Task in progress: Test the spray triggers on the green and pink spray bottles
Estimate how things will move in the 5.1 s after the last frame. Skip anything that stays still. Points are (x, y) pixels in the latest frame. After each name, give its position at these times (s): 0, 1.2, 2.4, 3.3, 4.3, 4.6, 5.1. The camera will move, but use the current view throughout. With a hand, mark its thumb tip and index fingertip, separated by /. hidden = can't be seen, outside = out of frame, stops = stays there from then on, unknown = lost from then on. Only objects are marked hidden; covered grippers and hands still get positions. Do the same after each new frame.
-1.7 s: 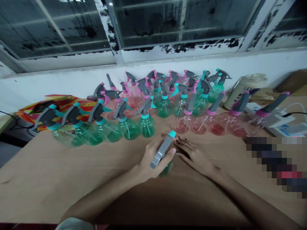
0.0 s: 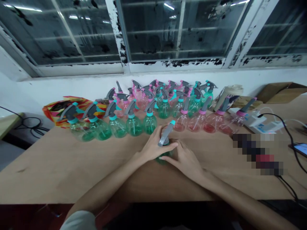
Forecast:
green spray bottle: (164, 148) (166, 123) (166, 117) stops
pink spray bottle: (181, 119) (181, 119) (181, 118) (162, 144) (157, 149) stops
left hand: (176, 145)/(170, 127) (142, 143)/(143, 144) (141, 139)/(144, 143) (170, 149)/(163, 131) (160, 141)/(166, 138) (161, 141)/(168, 134) (164, 141)/(171, 133)
right hand: (163, 157)/(168, 144) (167, 127)/(171, 119) (178, 117)/(186, 111) (158, 155)/(164, 145) (173, 149)/(172, 140) (173, 152)/(172, 140) (174, 155)/(172, 140)

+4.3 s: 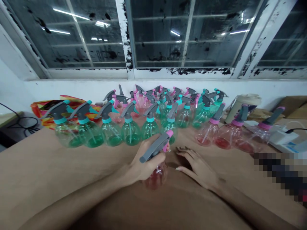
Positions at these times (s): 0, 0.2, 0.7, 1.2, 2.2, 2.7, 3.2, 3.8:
left hand: (161, 153)/(169, 149) (162, 154)/(173, 145) (166, 154)/(177, 144) unknown
right hand: (178, 167)/(176, 154) (178, 170)/(176, 154) (180, 175)/(176, 154) (180, 174)/(176, 154) stops

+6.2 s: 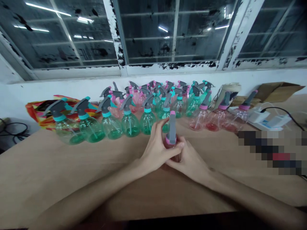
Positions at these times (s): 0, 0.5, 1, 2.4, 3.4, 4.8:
pink spray bottle: (172, 147) (186, 124) (183, 119) (182, 114) stops
pink spray bottle: (201, 115) (201, 115) (201, 115) (200, 114) (175, 147) (164, 147)
left hand: (181, 147)/(170, 123) (173, 163)/(176, 154) (172, 162)/(176, 156) (167, 155)/(172, 152) (175, 147)/(168, 122) (172, 136)/(174, 138)
right hand: (166, 157)/(168, 143) (180, 129)/(188, 123) (178, 123)/(187, 114) (199, 113)/(205, 107) (169, 158)/(178, 144) (180, 154)/(176, 142)

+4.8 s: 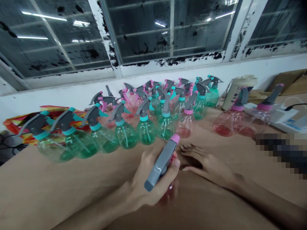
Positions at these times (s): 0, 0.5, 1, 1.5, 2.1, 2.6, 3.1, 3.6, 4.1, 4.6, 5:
pink spray bottle: (164, 180) (166, 174) (165, 173) (165, 173) (165, 174) (163, 173) (166, 174) stops
left hand: (175, 160)/(177, 162) (172, 159)/(182, 148) (173, 158)/(179, 153) (174, 159)/(179, 153) (174, 158)/(180, 150) (170, 157)/(175, 157) (174, 159)/(180, 150) (174, 157)/(179, 151) unknown
right hand: (186, 169)/(180, 154) (188, 170)/(181, 153) (190, 170)/(182, 153) (190, 166)/(185, 155) (193, 158)/(189, 148) (195, 155)/(193, 145) (196, 154)/(194, 146) (196, 153)/(195, 146) (197, 153)/(195, 146) (200, 150)/(199, 145) (198, 154)/(198, 147)

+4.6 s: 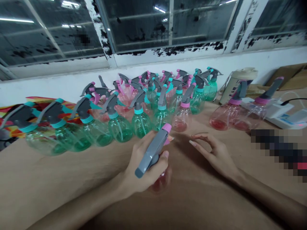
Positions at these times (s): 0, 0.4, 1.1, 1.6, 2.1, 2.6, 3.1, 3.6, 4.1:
pink spray bottle: (157, 170) (157, 170) (158, 169) (157, 172) (163, 169) (191, 131) (205, 111) stops
left hand: (164, 152)/(171, 143) (166, 152)/(168, 153) (169, 151)/(172, 143) (169, 152)/(171, 144) (175, 158)/(169, 131) (173, 167)/(177, 155) (171, 167)/(177, 156) (171, 165)/(176, 155) (169, 163)/(174, 154)
right hand: (194, 144)/(193, 139) (192, 147)/(192, 141) (183, 161)/(183, 149) (170, 195)/(167, 158) (151, 191)/(156, 155) unknown

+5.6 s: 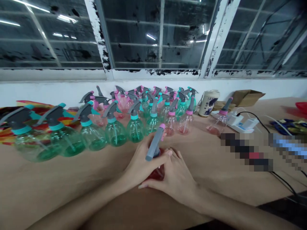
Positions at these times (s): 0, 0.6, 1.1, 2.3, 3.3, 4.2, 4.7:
pink spray bottle: (156, 162) (149, 162) (147, 163) (149, 162) stops
left hand: (167, 152)/(165, 136) (154, 146)/(158, 141) (156, 145)/(157, 146) (157, 144)/(158, 146) (156, 145)/(157, 143) (154, 145)/(153, 146) (154, 145)/(159, 141)
right hand: (141, 187)/(151, 160) (167, 159)/(165, 148) (167, 161)/(165, 149) (169, 167)/(164, 148) stops

